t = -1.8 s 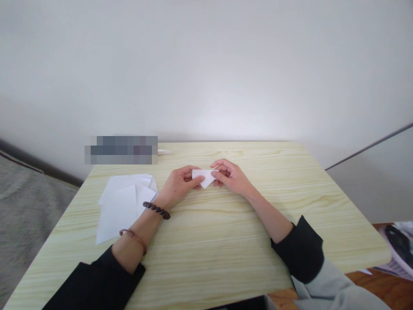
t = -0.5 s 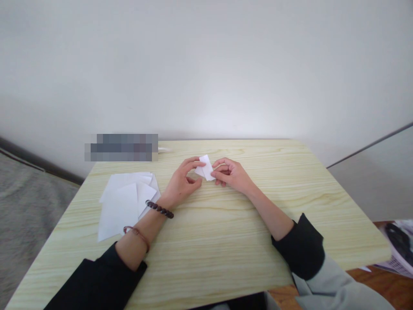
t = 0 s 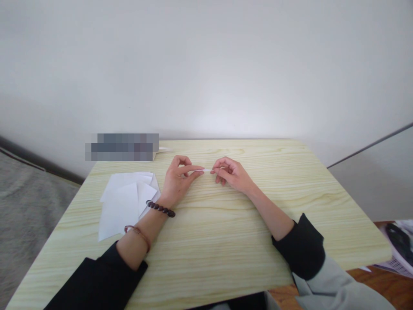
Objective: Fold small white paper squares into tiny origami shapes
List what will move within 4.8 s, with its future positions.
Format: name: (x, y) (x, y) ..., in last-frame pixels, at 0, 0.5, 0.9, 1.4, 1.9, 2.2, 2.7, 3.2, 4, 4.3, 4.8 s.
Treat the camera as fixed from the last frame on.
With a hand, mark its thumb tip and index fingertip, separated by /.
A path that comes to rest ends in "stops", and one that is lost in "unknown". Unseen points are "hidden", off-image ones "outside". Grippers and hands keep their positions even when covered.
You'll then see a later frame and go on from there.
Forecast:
small folded white origami paper: (206, 171) (204, 165) (206, 168) (208, 174) (209, 175) (209, 177) (209, 178) (210, 179) (209, 182) stops
left hand: (203, 171)/(203, 169) (204, 172)/(198, 170) (204, 170)/(202, 168) (206, 172)/(203, 169) (208, 174)/(204, 171) (205, 174)/(206, 173) (207, 172)/(208, 176) (209, 176)/(208, 177) (208, 177)/(208, 180) (208, 179)/(208, 182) (204, 181)/(204, 183)
right hand: (214, 171)/(215, 169) (211, 175)/(214, 167) (212, 172)/(214, 170) (216, 169)/(213, 166) (215, 173)/(213, 169) (217, 172)/(214, 172) (216, 175)/(210, 175) (212, 176)/(214, 176) (210, 180)/(210, 181) (211, 181)/(211, 182) (216, 180)/(215, 181)

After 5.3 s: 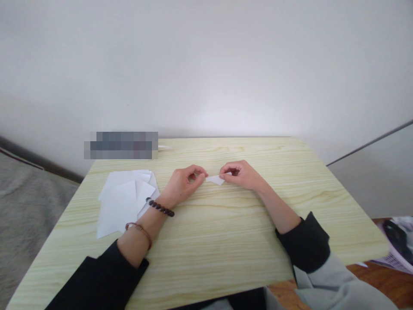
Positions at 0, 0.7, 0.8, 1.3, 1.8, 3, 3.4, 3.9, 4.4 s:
small folded white origami paper: (215, 179) (211, 178) (211, 178) (211, 175) (213, 175) (205, 171) stops
left hand: (205, 175)/(206, 176) (206, 174)/(206, 178) (205, 173)/(205, 178) (206, 172)/(205, 175) (204, 174)/(205, 176) (209, 176)/(208, 166) stops
right hand: (221, 176)/(221, 178) (222, 176)/(221, 179) (223, 177)/(222, 179) (219, 176)/(215, 173) (221, 172)/(219, 176) (214, 171)/(207, 172) (218, 167)/(214, 160) (215, 172)/(211, 166) (216, 171)/(212, 168)

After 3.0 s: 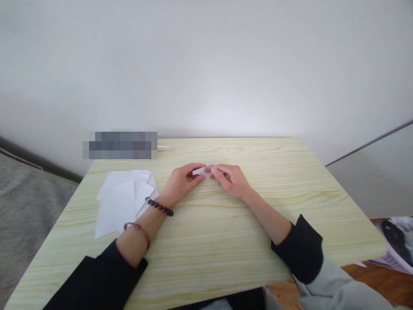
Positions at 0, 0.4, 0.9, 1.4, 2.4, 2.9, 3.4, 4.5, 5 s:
left hand: (207, 177)/(206, 167) (203, 172)/(203, 164) (204, 171)/(203, 166) (204, 171)/(203, 167) (205, 172)/(205, 168) (202, 169)/(202, 169) (204, 169)/(201, 172) (204, 171)/(203, 168) (206, 172)/(205, 173)
right hand: (212, 171)/(205, 173) (216, 168)/(212, 161) (213, 172)/(209, 166) (214, 172)/(210, 169) (214, 172)/(212, 170) (209, 178)/(210, 174) (210, 177)/(211, 173) (214, 169)/(213, 167) (211, 172)/(211, 173)

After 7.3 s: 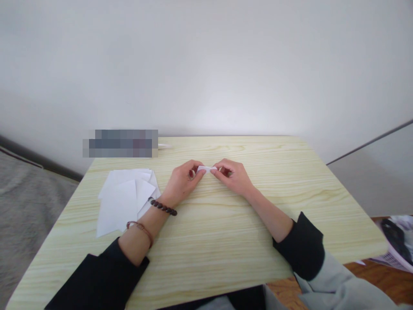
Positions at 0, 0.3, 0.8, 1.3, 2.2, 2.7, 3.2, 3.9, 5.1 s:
right hand: (212, 171)/(213, 173) (212, 172)/(212, 175) (215, 168)/(213, 174) (214, 169)/(212, 173) (217, 165)/(217, 165) (216, 167)/(210, 164) (213, 169)/(211, 167) stops

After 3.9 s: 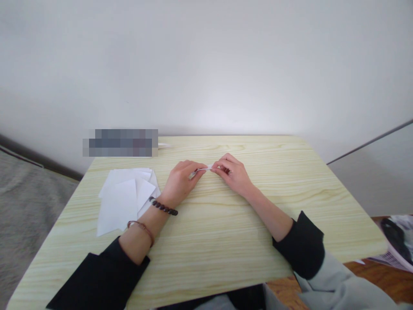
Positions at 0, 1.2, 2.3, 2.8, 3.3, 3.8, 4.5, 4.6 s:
small folded white origami paper: (207, 169) (205, 170) (202, 174) (202, 176) (202, 177) (203, 177) (206, 167) (207, 169)
left hand: (205, 171)/(206, 169) (209, 171)/(209, 171) (209, 173)/(208, 178) (208, 175)/(208, 178) (209, 177)/(208, 180) (209, 177)/(209, 180) (206, 171)/(206, 170) (206, 171)/(206, 170)
right hand: (213, 170)/(212, 170) (212, 170)/(213, 169) (214, 175)/(213, 175) (213, 176)/(212, 179) (214, 179)/(213, 181) (214, 180)/(213, 181) (217, 172)/(218, 171) (215, 173)/(216, 172)

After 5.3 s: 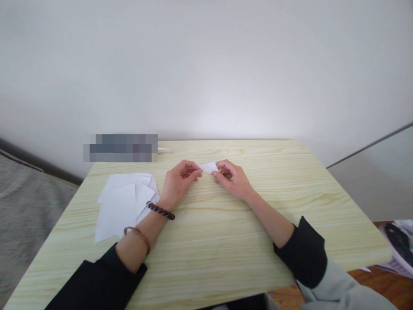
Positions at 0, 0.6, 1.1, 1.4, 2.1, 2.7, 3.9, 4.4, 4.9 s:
left hand: (204, 171)/(198, 171) (205, 173)/(201, 172) (205, 176)/(203, 176) (204, 174)/(202, 177) (204, 174)/(200, 176) (202, 169)/(200, 171) (202, 173)/(203, 177) (204, 175)/(203, 179) (201, 170)/(200, 176)

